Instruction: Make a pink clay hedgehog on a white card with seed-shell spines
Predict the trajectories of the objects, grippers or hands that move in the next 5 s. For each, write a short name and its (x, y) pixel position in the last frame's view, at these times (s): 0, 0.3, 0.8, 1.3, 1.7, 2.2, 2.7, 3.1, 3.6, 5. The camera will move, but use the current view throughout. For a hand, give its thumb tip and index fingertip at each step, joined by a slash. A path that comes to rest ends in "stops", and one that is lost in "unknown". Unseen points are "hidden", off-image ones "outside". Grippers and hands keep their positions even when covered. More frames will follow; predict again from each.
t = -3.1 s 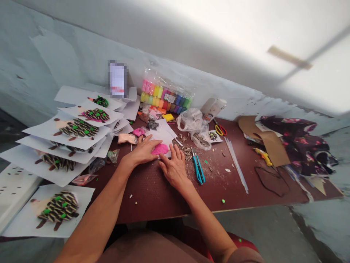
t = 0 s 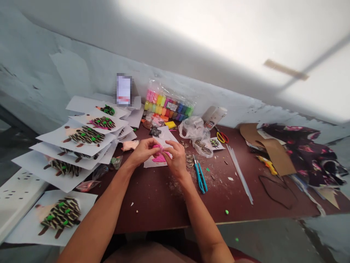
pink clay lump in wrapper: (157, 147) (157, 148) (152, 145) (145, 137) (145, 130) (142, 130) stops
left hand: (163, 149)/(159, 148) (164, 151)/(159, 151) (160, 147)/(159, 143) (151, 138)/(150, 129) (144, 131)/(147, 124) (145, 145)/(153, 138) (150, 161)/(158, 147) stops
right hand: (161, 150)/(160, 151) (162, 151)/(161, 150) (168, 149)/(165, 148) (168, 155)/(164, 156) (163, 155)/(160, 156) (165, 158)/(159, 155) (156, 166)/(155, 155) (150, 168)/(152, 158) stops

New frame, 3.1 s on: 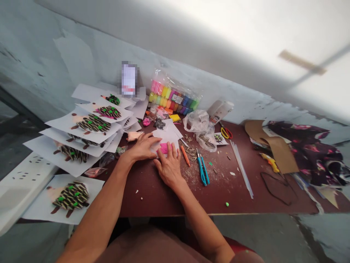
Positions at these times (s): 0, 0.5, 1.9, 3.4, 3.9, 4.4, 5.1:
right hand: (154, 159)/(156, 149) (157, 160)/(157, 152) (156, 159)/(156, 151) (162, 155)/(161, 147) (160, 156)/(159, 147) (162, 158)/(162, 150) (165, 159)/(166, 152)

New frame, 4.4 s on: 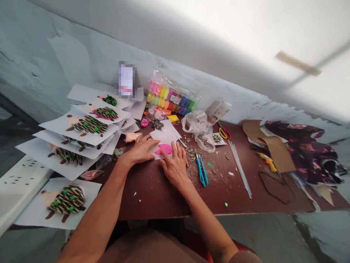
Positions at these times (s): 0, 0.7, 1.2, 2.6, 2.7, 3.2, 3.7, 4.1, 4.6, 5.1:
peach clay in wrapper: (132, 137) (132, 137) (132, 137) (132, 137) (132, 137) hidden hidden hidden hidden (139, 132)
left hand: (152, 155)/(159, 142) (151, 155)/(159, 142) (145, 136)/(151, 131) (149, 136)/(152, 135) (149, 137)/(152, 136) (143, 138)/(150, 135) (140, 136)/(146, 131) (139, 135)/(144, 126) (144, 135)/(148, 132) (150, 139)/(157, 137)
right hand: (160, 159)/(160, 150) (163, 160)/(164, 153) (183, 140)/(178, 137) (141, 171)/(134, 170) (141, 170)/(135, 169) (145, 168)/(139, 169) (143, 170)/(141, 173) (146, 167)/(149, 173) (144, 168)/(150, 175) (146, 166)/(149, 172)

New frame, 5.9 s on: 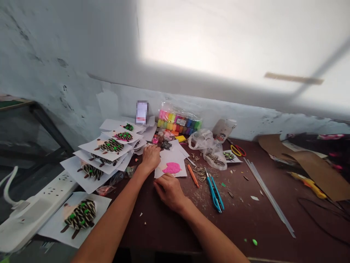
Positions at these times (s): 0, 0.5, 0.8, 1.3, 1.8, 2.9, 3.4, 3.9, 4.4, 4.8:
black clay in plastic wrapper: (166, 145) (166, 145) (165, 145) (160, 158) (163, 166) (161, 164) (162, 164) (163, 164) (162, 161) (162, 160)
left hand: (157, 152)/(160, 152) (161, 148)/(169, 144) (163, 145)/(167, 145) (168, 157)/(166, 157) (172, 163)/(169, 167) (169, 166)/(168, 164) (169, 167)/(168, 164) (168, 167)/(169, 163) (168, 164)/(169, 159) (171, 163)/(170, 159)
right hand: (154, 183)/(154, 186) (153, 184)/(153, 188) (154, 182)/(155, 188) (171, 166)/(168, 168) (175, 163)/(173, 161) (172, 164)/(169, 165) (169, 167)/(168, 167) (170, 168)/(167, 169) (174, 165)/(172, 165) (173, 164)/(172, 165)

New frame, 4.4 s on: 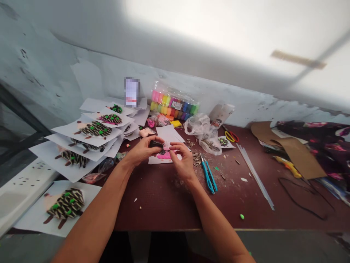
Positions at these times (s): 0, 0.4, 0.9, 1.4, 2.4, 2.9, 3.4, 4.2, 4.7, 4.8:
black clay in plastic wrapper: (157, 147) (158, 146) (159, 149) (158, 148) (142, 145) (135, 143) stops
left hand: (164, 149)/(165, 144) (167, 149)/(166, 145) (168, 152)/(168, 147) (166, 153)/(164, 147) (140, 140)/(143, 131) (161, 139)/(162, 140) (171, 147)/(168, 153) (170, 147)/(167, 156) (151, 149)/(158, 143) (151, 151)/(158, 144)

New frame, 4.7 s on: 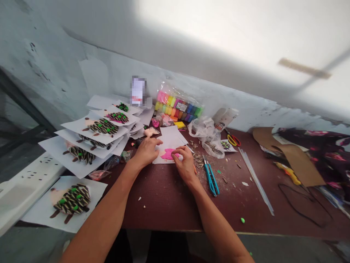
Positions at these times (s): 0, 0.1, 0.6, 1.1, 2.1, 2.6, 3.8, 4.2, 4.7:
left hand: (155, 149)/(162, 144) (155, 151)/(162, 144) (153, 156)/(162, 146) (154, 156)/(161, 146) (154, 156)/(162, 148) (154, 156)/(162, 148) (154, 156)/(162, 148) (155, 153)/(163, 145) (146, 144)/(150, 138)
right hand: (173, 154)/(171, 154) (173, 154)/(170, 154) (169, 149)/(167, 151) (167, 151)/(166, 152) (165, 151)/(164, 152) (170, 154)/(164, 152) (171, 156)/(163, 152) (173, 155)/(165, 149) (173, 151)/(170, 153)

